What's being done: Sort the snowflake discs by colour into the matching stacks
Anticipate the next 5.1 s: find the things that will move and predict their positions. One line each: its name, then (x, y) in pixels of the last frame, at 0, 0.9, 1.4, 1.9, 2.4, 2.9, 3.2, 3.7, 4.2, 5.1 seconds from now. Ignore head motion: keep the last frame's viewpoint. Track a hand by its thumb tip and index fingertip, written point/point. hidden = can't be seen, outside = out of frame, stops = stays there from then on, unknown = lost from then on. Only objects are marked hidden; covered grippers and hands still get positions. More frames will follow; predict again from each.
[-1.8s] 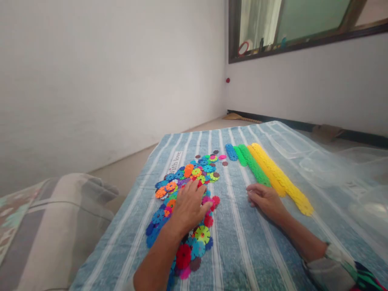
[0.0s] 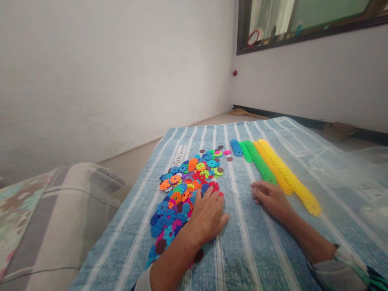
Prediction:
left hand: (229, 216)/(226, 203) (237, 226)/(232, 213) (237, 225)/(231, 214) (226, 208)/(230, 204) (216, 203)/(223, 199) (214, 198)/(219, 194) (213, 197)/(218, 193) (215, 197)/(219, 193) (224, 185)/(225, 183) (216, 177)/(217, 177)

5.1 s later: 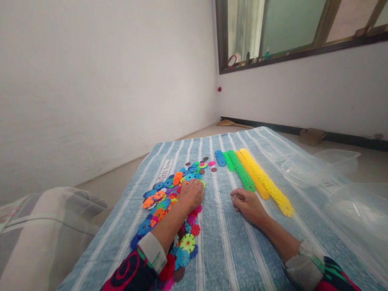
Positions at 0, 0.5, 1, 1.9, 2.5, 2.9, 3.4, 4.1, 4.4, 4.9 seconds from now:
left hand: (202, 190)/(203, 190) (196, 198)/(199, 193) (159, 205)/(159, 200) (151, 208)/(153, 207) (153, 208)/(156, 207) (148, 210)/(152, 208) (146, 216)/(149, 221) (139, 213)/(144, 214) (143, 212)/(148, 214) (156, 213)/(160, 214)
right hand: (233, 199)/(231, 199) (233, 199)/(231, 199) (233, 200)/(232, 199) (234, 202)/(232, 200) (234, 202)/(233, 201) (235, 205)/(234, 203) (226, 216)/(225, 214) outside/(128, 274) (145, 236)/(152, 224) (183, 204)/(185, 207)

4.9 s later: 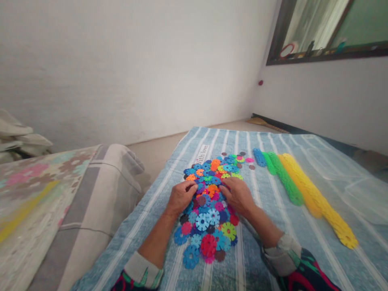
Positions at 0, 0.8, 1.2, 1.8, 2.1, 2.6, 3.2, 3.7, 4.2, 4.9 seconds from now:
blue snowflake disc: hidden hidden (217, 177) (262, 158) (263, 160) (261, 163) stops
left hand: (196, 186)/(198, 188) (201, 185)/(204, 183) (205, 182)/(207, 180) (206, 178)/(207, 179) (203, 178)/(205, 178) (198, 177)/(201, 177) (189, 175)/(188, 170) (189, 175)/(188, 170) (192, 176)/(192, 171) (194, 176)/(195, 174)
right hand: (221, 186)/(221, 189) (211, 184)/(215, 183) (218, 176)/(219, 181) (263, 157)/(263, 160) (263, 159)/(263, 159) (213, 181)/(217, 181) (208, 181)/(213, 180) (220, 174)/(223, 180) (220, 179)/(223, 180) (223, 176)/(225, 177)

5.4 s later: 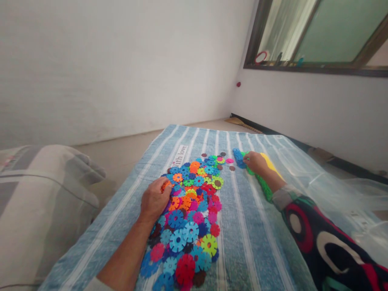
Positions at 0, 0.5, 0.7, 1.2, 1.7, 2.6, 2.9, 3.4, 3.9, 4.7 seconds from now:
blue snowflake disc: hidden hidden hidden hidden hidden (185, 177) (185, 176) (239, 160) (242, 165) (241, 169)
left hand: (169, 185)/(170, 181) (169, 185)/(170, 182) (170, 185)/(171, 182) (170, 186)/(172, 183) (171, 186)/(173, 183) (173, 188)/(177, 184) (173, 187)/(178, 182) (174, 187)/(179, 183) (175, 187)/(180, 184) (174, 189)/(181, 185)

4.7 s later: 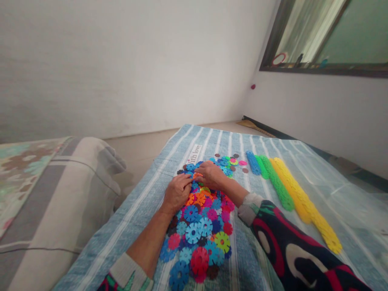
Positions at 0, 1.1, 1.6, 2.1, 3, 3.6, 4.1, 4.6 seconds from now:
blue snowflake disc: hidden (195, 175) (228, 159) (257, 167) (256, 169) stops
right hand: (196, 178)/(198, 178) (194, 180)/(195, 175) (230, 160)/(228, 161) (259, 167)/(258, 168) (258, 173)/(254, 166) (256, 172)/(253, 165) (235, 183)/(233, 182) (230, 206)/(229, 205)

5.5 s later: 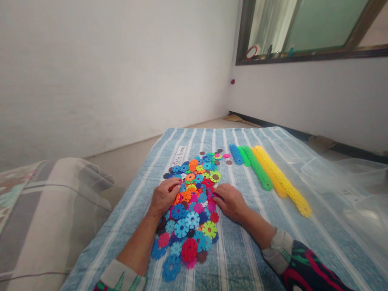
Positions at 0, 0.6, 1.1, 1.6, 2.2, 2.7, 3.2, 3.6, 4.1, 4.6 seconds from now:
blue snowflake disc: hidden hidden hidden hidden hidden (197, 199) (205, 196) stops
left hand: (179, 186)/(182, 185) (184, 188)/(184, 187) (183, 191)/(183, 192) (178, 208)/(173, 204) (178, 210)/(172, 210) (197, 198)/(191, 202) (203, 199)/(201, 202) (203, 198)/(205, 199) (199, 197)/(202, 195) (198, 197)/(201, 199)
right hand: (214, 197)/(214, 199) (214, 198)/(214, 199) (214, 198)/(214, 198) (215, 198)/(214, 199) (215, 198)/(215, 200) (213, 197)/(213, 198) (210, 201)/(206, 201) (211, 199)/(208, 201) stops

